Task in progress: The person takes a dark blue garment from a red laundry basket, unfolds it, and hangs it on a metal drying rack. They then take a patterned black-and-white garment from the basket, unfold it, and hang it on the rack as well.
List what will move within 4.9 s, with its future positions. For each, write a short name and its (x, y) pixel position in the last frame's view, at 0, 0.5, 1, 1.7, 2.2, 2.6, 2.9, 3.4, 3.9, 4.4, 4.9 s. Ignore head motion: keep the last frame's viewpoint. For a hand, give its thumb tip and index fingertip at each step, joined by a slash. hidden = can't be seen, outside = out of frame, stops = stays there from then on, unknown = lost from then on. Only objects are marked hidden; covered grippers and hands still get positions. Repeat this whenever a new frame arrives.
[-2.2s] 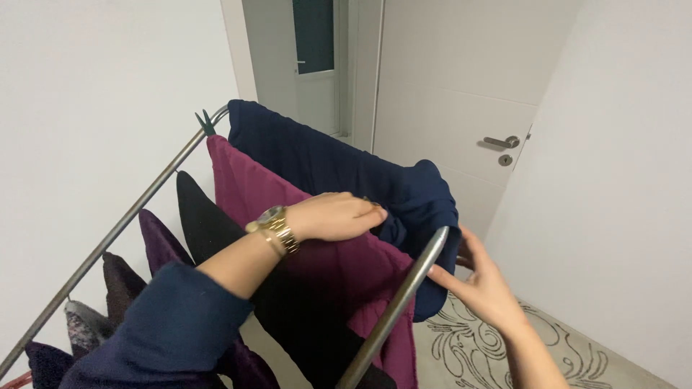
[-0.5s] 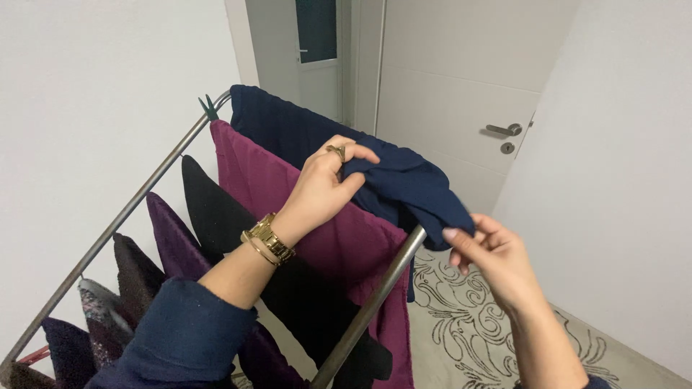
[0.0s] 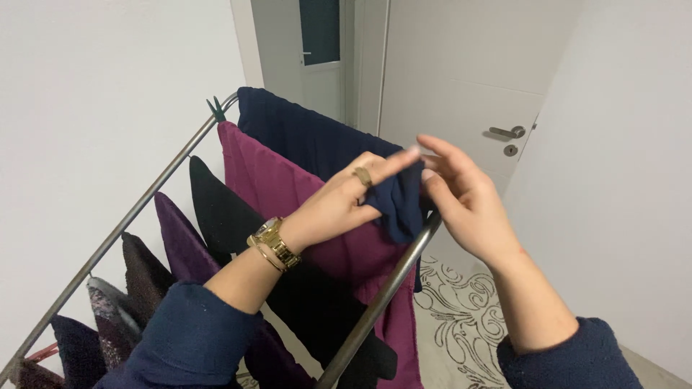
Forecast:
dark blue garment: (330, 151) (333, 154) (334, 151) (366, 173) (369, 175) (369, 175) (369, 175) (369, 175) (354, 182) (343, 185) (339, 185)
left hand: (388, 205)/(417, 148) (379, 201)/(377, 199) (426, 197)/(426, 207) (348, 151)/(365, 128) (350, 149)/(365, 128) (353, 151)/(368, 130) (355, 152)/(372, 130) (269, 111)/(282, 96) (242, 107)/(244, 102) (233, 104)/(236, 113) (188, 97)/(198, 100)
right hand: (426, 174)/(418, 136) (484, 183)/(481, 173) (477, 193)/(473, 186) (460, 161)/(452, 145) (476, 187)/(453, 165) (484, 194)/(448, 180) (476, 183)/(437, 189) (414, 86)/(379, 106) (323, 92)/(301, 108) (311, 99)/(286, 121) (332, 104)/(303, 129)

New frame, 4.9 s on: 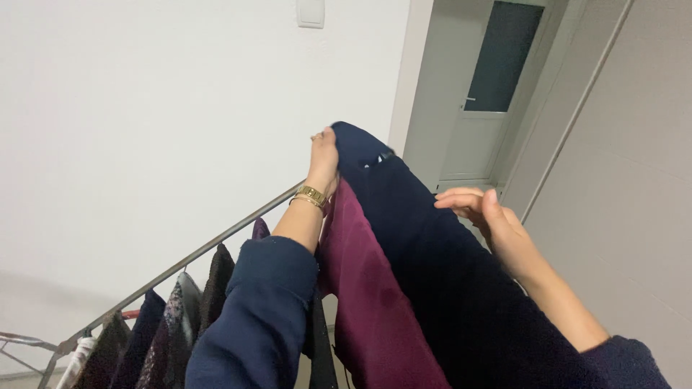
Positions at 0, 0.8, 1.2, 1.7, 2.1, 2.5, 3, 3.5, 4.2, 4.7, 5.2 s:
dark blue garment: (460, 286) (469, 299) (475, 306) (483, 307) (472, 299) (492, 314) (510, 338) stops
left hand: (330, 127)/(339, 131) (389, 178)/(381, 201) (389, 153)/(369, 173) (384, 134)/(372, 145) (370, 125)/(362, 123) (392, 134)/(396, 130) (430, 180)/(434, 180) (426, 172)/(428, 174) (444, 176)/(453, 178) (409, 258)/(419, 259) outside
right hand: (493, 189)/(437, 205) (507, 192)/(444, 208) (530, 203)/(462, 209) outside/(587, 351) outside outside outside outside outside outside outside

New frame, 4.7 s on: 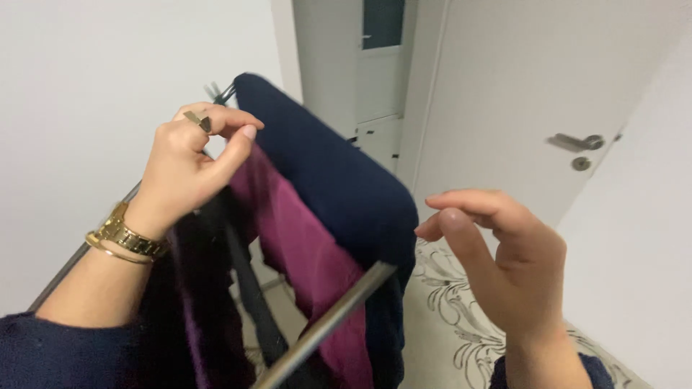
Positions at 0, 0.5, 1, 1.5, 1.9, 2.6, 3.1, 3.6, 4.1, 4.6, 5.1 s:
left hand: (245, 134)/(256, 135) (183, 332)/(200, 320) outside outside unknown
right hand: (450, 211)/(436, 207) (433, 329)/(414, 328) outside outside outside unknown

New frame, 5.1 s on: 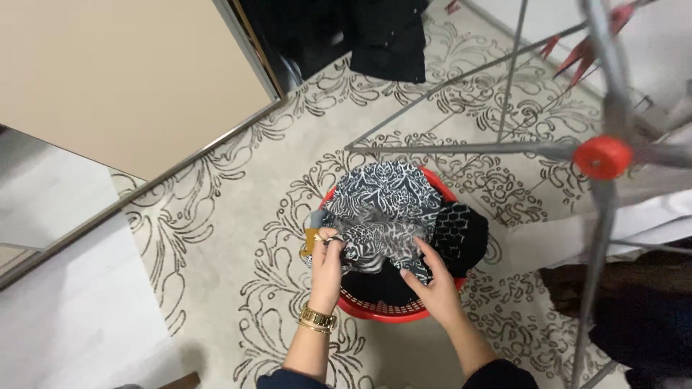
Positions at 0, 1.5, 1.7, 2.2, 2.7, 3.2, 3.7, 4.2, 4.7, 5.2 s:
right hand: (405, 271)/(416, 240) (444, 118)/(430, 68) outside unknown

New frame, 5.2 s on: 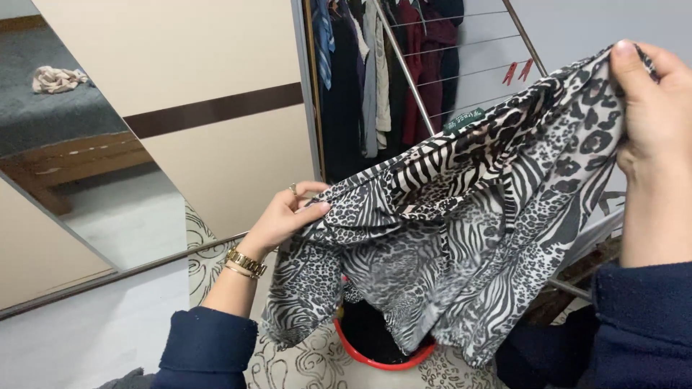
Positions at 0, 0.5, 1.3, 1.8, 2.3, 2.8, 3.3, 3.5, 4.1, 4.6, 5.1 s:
black-and-white animal-print top: (454, 221) (456, 224) (411, 244) (398, 255) (353, 252) (328, 245) (335, 159) (324, 223) (311, 269) (301, 263) (298, 244)
left hand: (326, 207)/(332, 192) (336, 209)/(338, 199) (307, 185)/(308, 181) (266, 172)/(269, 174) (243, 174)/(251, 174) (261, 160)/(260, 166) (239, 207)/(242, 208) (245, 209)/(248, 213) (252, 166)/(254, 172) (263, 156)/(268, 160) (291, 143)/(295, 139)
right hand: (618, 45)/(620, 49) (617, 71)/(620, 69) (572, 129)/(568, 131) (539, 183)/(529, 172) (497, 188)/(489, 183) (442, 201)/(446, 207) (413, 244)/(416, 251) (406, 266)/(404, 268) (444, 222)/(452, 222) (438, 209)/(438, 207) (391, 164)/(399, 160)

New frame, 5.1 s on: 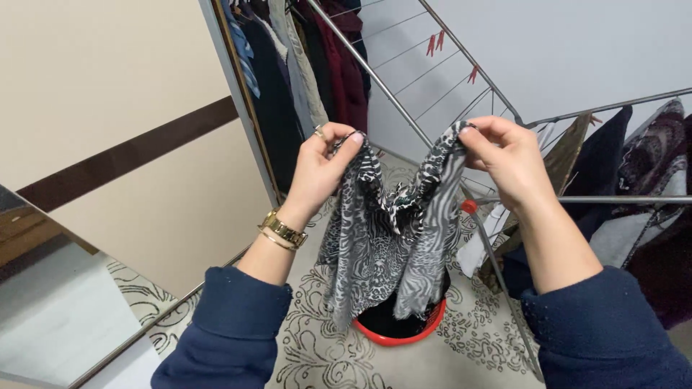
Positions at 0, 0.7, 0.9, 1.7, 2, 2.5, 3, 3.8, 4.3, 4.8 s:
black-and-white animal-print top: (391, 238) (398, 244) (398, 243) (435, 196) (446, 179) (450, 162) (444, 143) (491, 76) (500, 41) (474, 81)
left hand: (358, 138)/(359, 133) (426, 140)/(410, 112) (435, 151)/(426, 120) (465, 32)/(450, 38) (488, 10)/(471, 19) (501, 7)/(487, 18) outside/(451, 1) outside outside outside
right hand: (458, 129)/(460, 125) (427, 115)/(427, 108) (426, 117)/(428, 107) (483, 223)/(485, 192) (462, 243)/(482, 195) (396, 228)/(457, 224) (431, 208)/(450, 209) (498, 121)/(497, 126) (500, 85)/(493, 87) (467, 120)/(469, 129)

